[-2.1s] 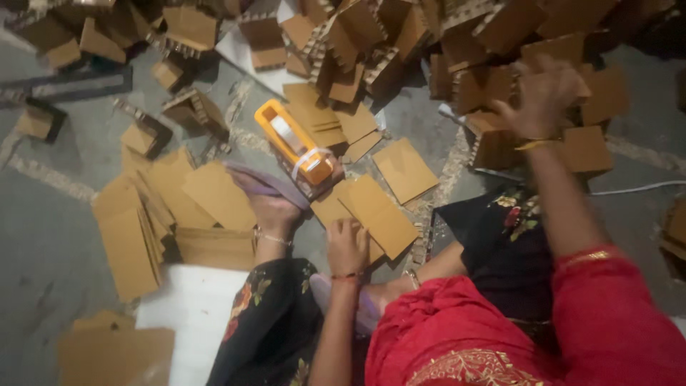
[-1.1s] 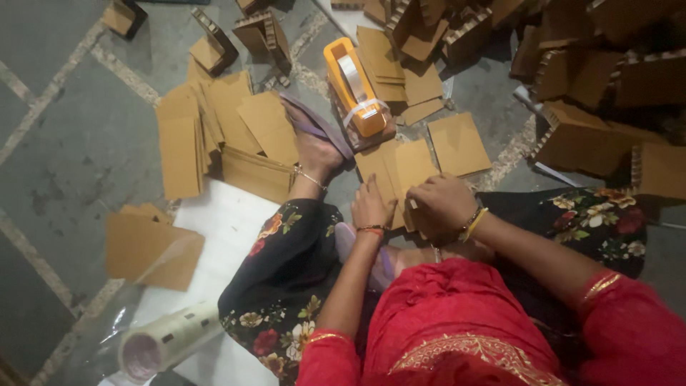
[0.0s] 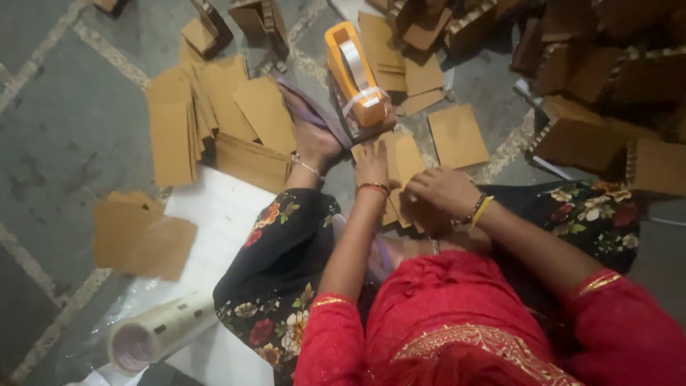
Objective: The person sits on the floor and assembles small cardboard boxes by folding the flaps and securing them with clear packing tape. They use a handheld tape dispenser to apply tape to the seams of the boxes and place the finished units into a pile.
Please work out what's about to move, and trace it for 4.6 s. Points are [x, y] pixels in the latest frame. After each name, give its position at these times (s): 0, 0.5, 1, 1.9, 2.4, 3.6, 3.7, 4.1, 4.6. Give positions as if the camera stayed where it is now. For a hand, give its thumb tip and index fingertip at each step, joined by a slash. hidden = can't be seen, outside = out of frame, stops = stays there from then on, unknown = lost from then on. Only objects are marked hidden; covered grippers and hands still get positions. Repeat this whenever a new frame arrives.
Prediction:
honeycomb cardboard corner piece: [422, 212] [412, 215] [400, 213] [403, 189] [399, 201] [403, 170] [405, 168] [404, 171] [410, 173]
flat brown cardboard sheet: [458, 136] [458, 136] [458, 136] [455, 135] [405, 171] hidden hidden hidden hidden
left hand: [398, 187]/[380, 140] [390, 164]/[383, 146] [388, 200]/[393, 190] [389, 184]/[386, 170] [382, 181]/[385, 164] [380, 168]/[387, 143] [380, 166]/[389, 142] [381, 167]/[389, 145] [389, 170]/[402, 158]
right hand: [421, 196]/[413, 186] [411, 204]/[393, 192] [393, 218]/[386, 200] [440, 161]/[455, 137] [404, 201]/[417, 177] [401, 122]/[407, 132] [408, 160]/[417, 169] [396, 153]/[411, 121] [416, 150]/[414, 142]

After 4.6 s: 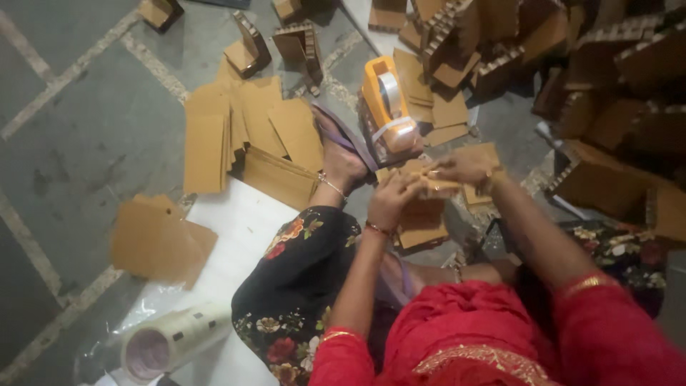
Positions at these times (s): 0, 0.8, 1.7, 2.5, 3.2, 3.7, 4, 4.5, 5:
honeycomb cardboard corner piece: [427, 195] [415, 188] [419, 188] [420, 190] [421, 197] [422, 194] [422, 197] [424, 198] [439, 201]
left hand: [409, 191]/[423, 180] [404, 192]/[388, 162] [405, 186]/[408, 168] [397, 189]/[411, 169] [410, 200]/[411, 170] [407, 192]/[406, 166] [408, 188]/[404, 164] [411, 194]/[406, 167] [422, 200]/[432, 181]
right hand: [432, 174]/[430, 167] [430, 179]/[419, 161] [423, 184]/[426, 192] [424, 163]/[425, 162] [428, 193]/[427, 178] [408, 116]/[415, 120] [427, 185]/[431, 195] [418, 159]/[419, 149] [439, 176]/[432, 173]

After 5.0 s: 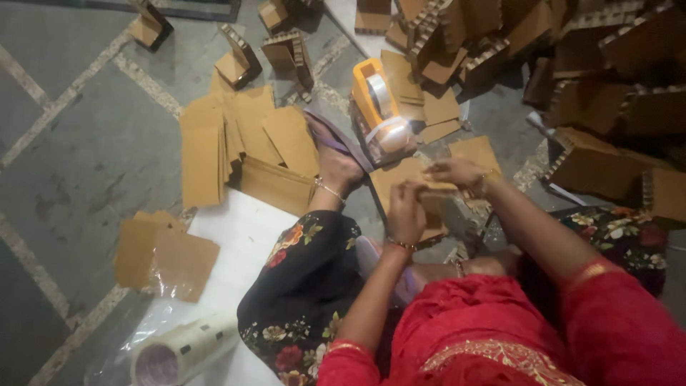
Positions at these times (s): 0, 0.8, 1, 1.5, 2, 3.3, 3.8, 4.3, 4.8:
honeycomb cardboard corner piece: [433, 202] [436, 30] hidden hidden hidden hidden hidden hidden hidden
honeycomb cardboard corner piece: [650, 109] [650, 109] [650, 109] [623, 108] [407, 201] [413, 231] [415, 220] [410, 211] [409, 204]
left hand: [415, 203]/[423, 184] [394, 209]/[389, 205] [394, 212]/[391, 209] [396, 210]/[393, 202] [351, 198]/[364, 194] [398, 200]/[390, 181] [417, 228]/[397, 192] [385, 211]/[393, 192] [388, 205]/[392, 185]
right hand: [430, 176]/[424, 173] [521, 94]/[520, 75] [516, 105]/[524, 94] [600, 115]/[617, 92] [424, 236]/[410, 216] [419, 221]/[413, 203] [413, 218]/[410, 200] [452, 161]/[453, 161] [458, 182]/[473, 156]

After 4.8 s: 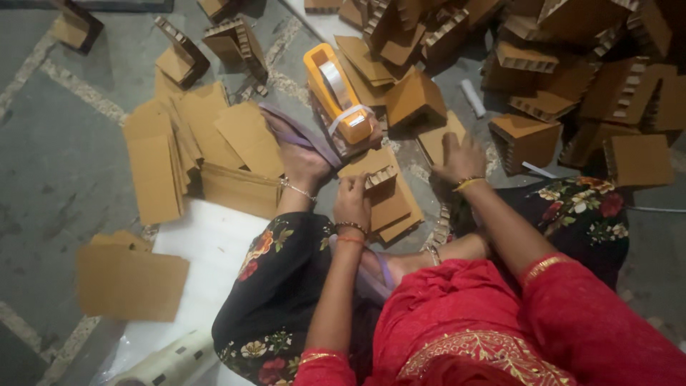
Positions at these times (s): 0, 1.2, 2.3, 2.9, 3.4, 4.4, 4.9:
left hand: [363, 196]/[366, 174] [360, 187]/[365, 167] [365, 183]/[377, 169] [357, 189]/[361, 175] [378, 192]/[365, 163] [376, 185]/[373, 167] [369, 189]/[380, 172]
right hand: [434, 165]/[447, 137] [404, 147]/[405, 138] [377, 144]/[371, 140] [408, 163]/[395, 158] [383, 179]/[378, 166] [397, 173]/[412, 168] [378, 145]/[378, 143]

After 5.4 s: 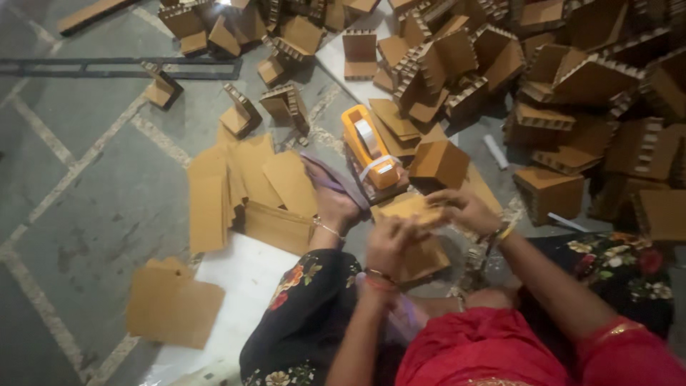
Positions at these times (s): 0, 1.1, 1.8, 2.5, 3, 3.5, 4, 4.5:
honeycomb cardboard corner piece: [416, 227] [418, 234] [422, 242] [462, 250] [445, 110] hidden hidden hidden
honeycomb cardboard corner piece: [438, 166] [438, 166] [438, 166] [438, 166] [438, 166] [433, 159] [478, 185] [426, 236]
left hand: [414, 236]/[416, 217] [404, 228]/[403, 209] [404, 231]/[407, 212] [432, 256]/[435, 242] [398, 236]/[400, 236] [416, 232]/[402, 232] [390, 225]/[385, 222] [402, 227]/[395, 220]
right hand: [437, 218]/[430, 199] [418, 207]/[423, 212] [401, 184]/[402, 185] [488, 228]/[475, 219] [472, 147]/[465, 125] [433, 174]/[428, 150] [476, 195]/[477, 185] [439, 230]/[433, 201]

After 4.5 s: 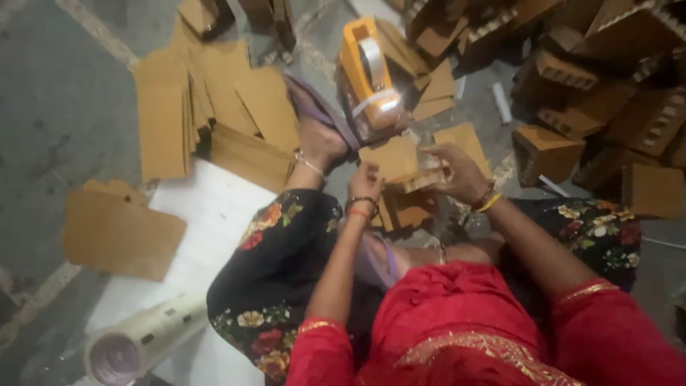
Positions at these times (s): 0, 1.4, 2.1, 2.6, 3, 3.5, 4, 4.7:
honeycomb cardboard corner piece: [416, 191] [411, 204] [403, 191] [404, 182] [401, 185] [403, 194] [406, 182] [409, 178]
flat brown cardboard sheet: [463, 148] [463, 148] [451, 143] [439, 168] [408, 186] hidden hidden hidden
left hand: [382, 174]/[376, 166] [398, 209]/[389, 177] [374, 187]/[380, 175] [380, 184]/[382, 171] [390, 189]/[387, 172] [382, 196]/[391, 173] [385, 178]/[393, 158] [389, 173]/[395, 154]
right hand: [426, 184]/[426, 153] [411, 195]/[400, 177] [436, 171]/[456, 142] [421, 201]/[441, 166] [392, 209]/[412, 178] [423, 175]/[430, 149] [419, 124]/[414, 112] [413, 177]/[428, 173]

